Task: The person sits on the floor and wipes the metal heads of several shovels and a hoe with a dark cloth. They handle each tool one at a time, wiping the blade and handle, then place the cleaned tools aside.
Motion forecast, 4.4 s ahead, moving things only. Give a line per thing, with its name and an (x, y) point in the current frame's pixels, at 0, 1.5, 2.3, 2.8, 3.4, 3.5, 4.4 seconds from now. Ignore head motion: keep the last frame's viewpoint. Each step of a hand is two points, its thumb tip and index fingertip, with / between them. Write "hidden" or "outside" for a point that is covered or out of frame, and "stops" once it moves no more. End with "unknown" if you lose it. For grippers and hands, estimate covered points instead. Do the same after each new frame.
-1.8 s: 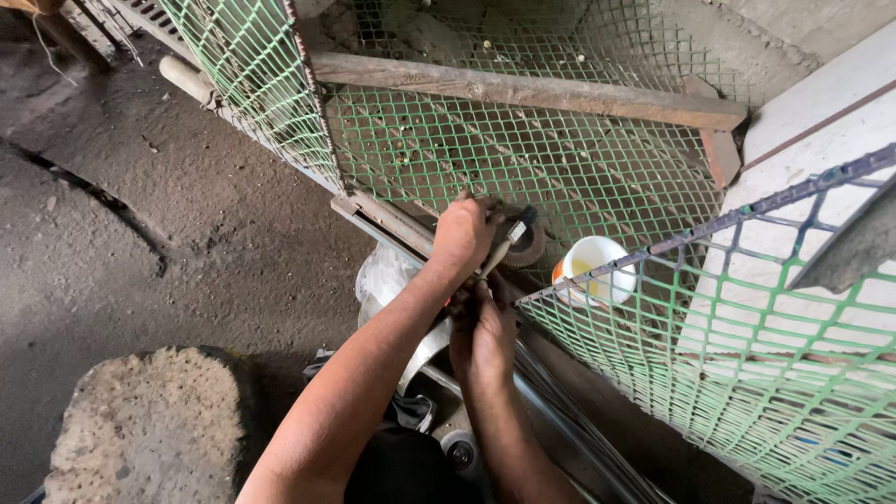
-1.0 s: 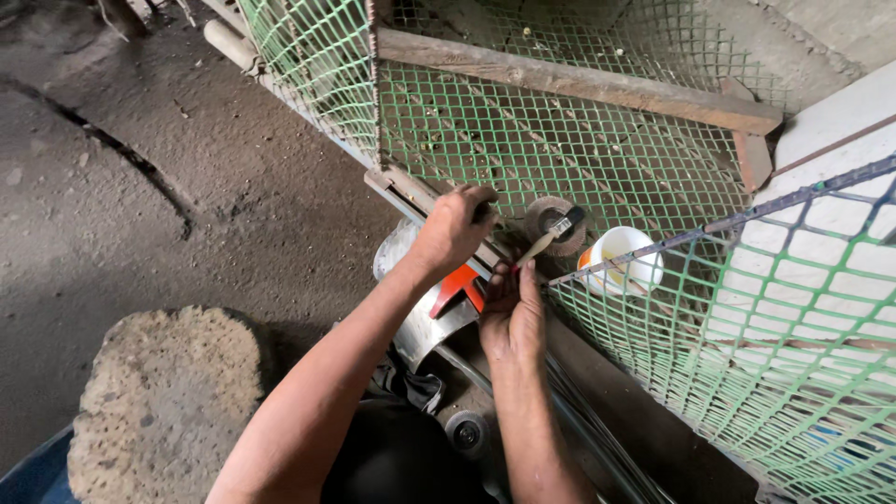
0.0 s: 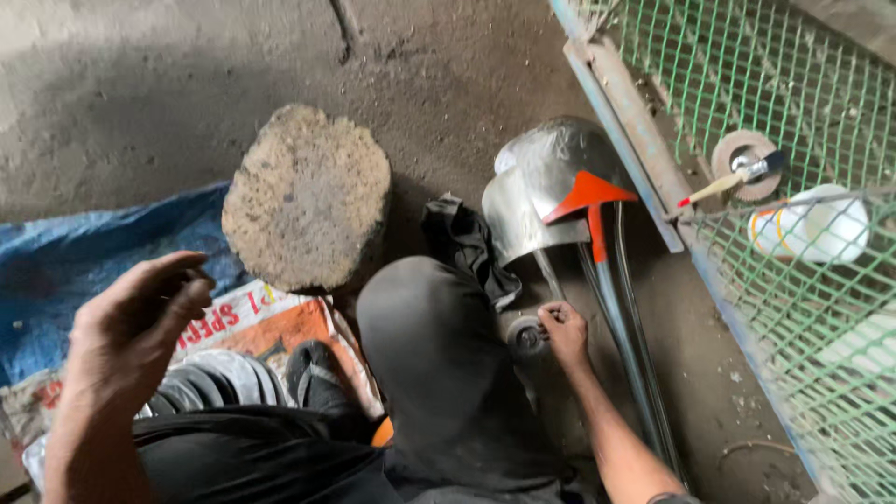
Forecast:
shovel with orange collar and steel shaft: (598, 238) (590, 236) (462, 242) (290, 273) (210, 342) (179, 358) (141, 251)
left hand: (203, 293)/(200, 263) (183, 290)/(179, 259) (273, 342)/(258, 308) (189, 311)/(172, 272) (50, 356)/outside (44, 288)/outside outside
right hand: (541, 308)/(542, 309) (595, 297)/(619, 284) (571, 301)/(573, 254) (436, 283)/(400, 247) (189, 202)/(203, 193) (179, 234)/(179, 222) (492, 255)/(495, 216)

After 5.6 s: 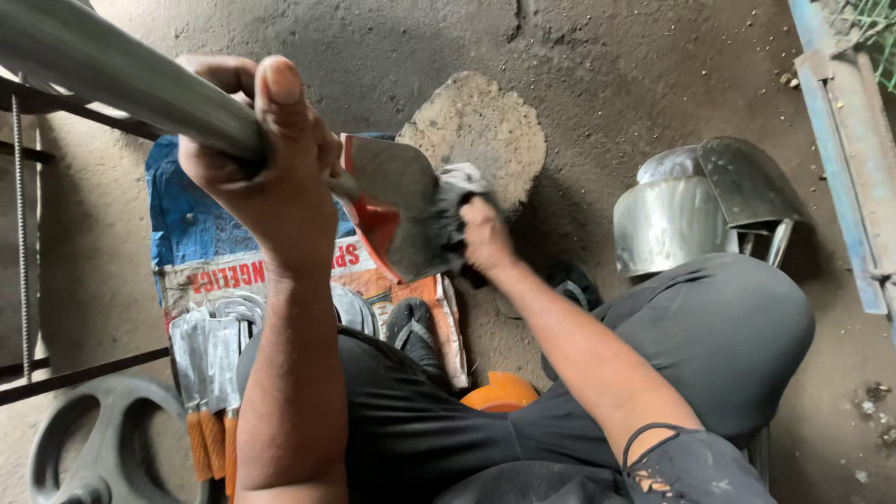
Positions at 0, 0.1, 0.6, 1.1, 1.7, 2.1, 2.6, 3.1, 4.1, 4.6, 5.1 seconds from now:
shovel with orange collar and steel shaft: (361, 204) (358, 201) (359, 188) (355, 174) (333, 188) (330, 203) (330, 200) (335, 191) (350, 212) (356, 195) (382, 226)
dark cloth with pale stripes: (456, 207) (473, 193) (466, 190) (388, 135) (432, 172) (394, 219) (398, 228) (395, 206) (441, 219) (477, 196) (507, 168)
left hand: (279, 69)/(276, 104) (264, 67)/(265, 104) (245, 60)/(234, 86) (212, 71)/(210, 80) (176, 132)/(60, 139) (183, 143)/(109, 109) (202, 141)/(121, 105) (215, 121)/(180, 124) (231, 127)/(192, 125) (236, 103)/(222, 115) (291, 86)/(275, 90)
right hand: (448, 220)/(452, 207) (467, 207)/(476, 187) (456, 215)/(452, 189) (384, 172)/(385, 139) (421, 204)/(421, 190) (401, 257)/(397, 243) (403, 257)/(394, 238) (376, 253)/(380, 229) (433, 253)/(412, 232) (472, 202)/(467, 187) (503, 127)/(512, 95)

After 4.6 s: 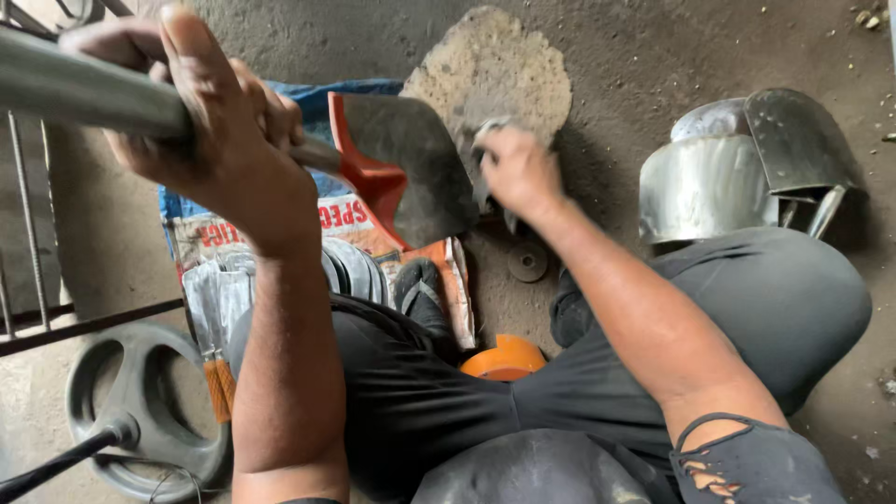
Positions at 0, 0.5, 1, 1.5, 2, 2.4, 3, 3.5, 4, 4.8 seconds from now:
shovel with orange collar and steel shaft: (350, 168) (382, 201) (403, 208) (467, 225) (402, 225) (388, 217) (346, 235) (355, 257) (351, 251) (368, 252)
dark cloth with pale stripes: (490, 157) (522, 125) (601, 96) (562, 102) (515, 156) (470, 102) (445, 125) (440, 111) (438, 217) (486, 194)
left hand: (196, 57)/(183, 72) (264, 33)/(246, 38) (302, 14)/(301, 39) (226, 277)/(235, 241) (206, 281)/(193, 258) (207, 274)/(236, 270) (115, 285)/(139, 279) (137, 303)/(153, 289) (169, 293)/(174, 282) (187, 295)/(185, 282)
right hand: (484, 163)/(479, 147) (523, 81)/(536, 41) (633, 53)/(645, 23) (602, 68)/(593, 32) (493, 144)/(496, 117) (479, 171)/(473, 156) (437, 193)/(446, 163) (427, 151)/(434, 137) (429, 304)/(439, 286) (503, 195)/(502, 157)

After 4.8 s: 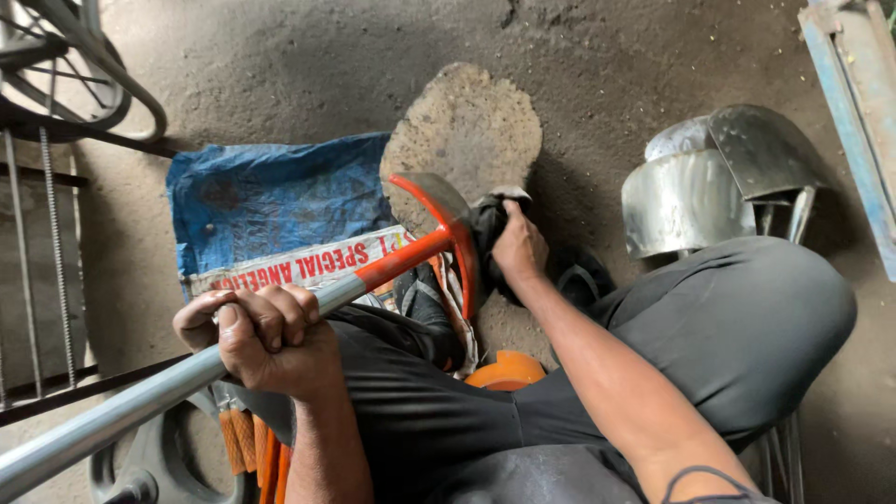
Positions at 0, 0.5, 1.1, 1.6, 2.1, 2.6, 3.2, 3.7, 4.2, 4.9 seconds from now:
shovel with orange collar and steel shaft: (378, 273) (383, 267) (378, 297) (350, 315) (314, 350) (311, 348) (328, 298) (359, 267) (375, 264) (374, 242)
dark cloth with pale stripes: (490, 224) (496, 293) (487, 206) (484, 186) (502, 177) (485, 216) (588, 140) (460, 195) (496, 183) (491, 156)
left hand: (227, 313)/(225, 303) (223, 302)/(226, 296) (235, 336)/(249, 325) (176, 369)/(202, 355) (107, 453)/(128, 441) (120, 460)/(137, 455) outside/(97, 364) (193, 297)/(221, 281) (283, 254)/(280, 247) (329, 259)/(326, 251)
right hand: (506, 224)/(503, 190) (519, 338)/(490, 311) (486, 217)/(497, 200) (480, 185)/(491, 179) (505, 167)/(517, 150) (485, 237)/(503, 212) (617, 139)/(624, 121) (447, 224)/(438, 199) (477, 208)/(492, 197) (476, 189)/(490, 179)

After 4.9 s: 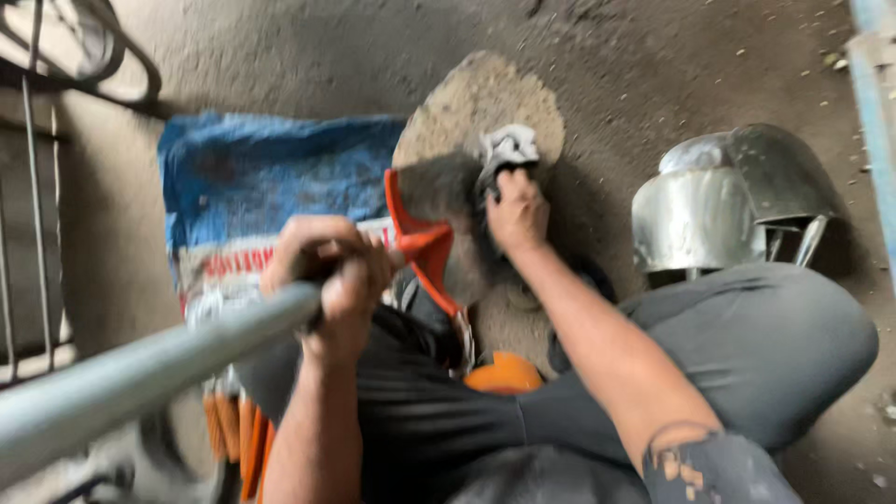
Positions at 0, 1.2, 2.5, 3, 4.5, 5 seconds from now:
shovel with orange collar and steel shaft: (406, 249) (421, 265) (375, 239) (413, 204) (227, 60) (236, 17)
dark cloth with pale stripes: (504, 168) (517, 234) (506, 207) (524, 261) (512, 208) (511, 197)
left hand: (357, 263)/(356, 255) (365, 233)/(358, 230) (421, 206)/(399, 182) (440, 175)/(404, 160) outside outside
right hand: (486, 200)/(501, 191) (498, 234)/(509, 217) (476, 223)/(487, 210) (505, 218)/(519, 200) (498, 205)/(519, 194) (494, 203)/(514, 188)

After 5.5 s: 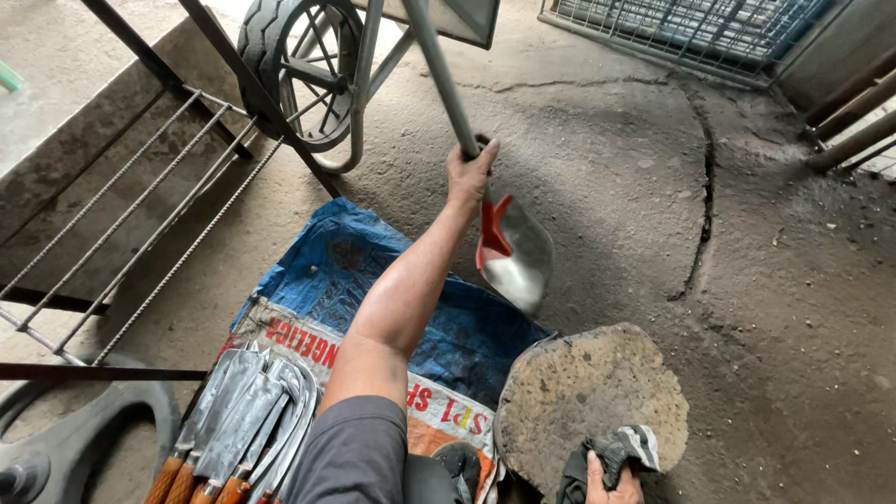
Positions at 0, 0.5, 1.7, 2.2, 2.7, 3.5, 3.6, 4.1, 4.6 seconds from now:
shovel with orange collar and steel shaft: (483, 196) (478, 216) (458, 221) (457, 217) (459, 219) (489, 179) (486, 179) (514, 167) (475, 199)
dark cloth with pale stripes: (610, 456) (612, 464) (617, 457) (614, 455) (613, 452) (620, 470) (622, 468) (622, 473) (621, 463)
left hand: (496, 145)/(490, 147) (479, 169)/(472, 170) (441, 179)/(436, 181) (443, 187)/(437, 192) (452, 201)/(442, 204) (450, 145)/(458, 164) (458, 145)/(461, 161) (482, 128)/(482, 140) (442, 156)/(448, 163)
right hand: (591, 448)/(617, 440) (592, 448)/(614, 439) (597, 451)/(622, 452) (596, 449)/(617, 450) (595, 451)/(617, 451) (597, 460)/(619, 453) stops

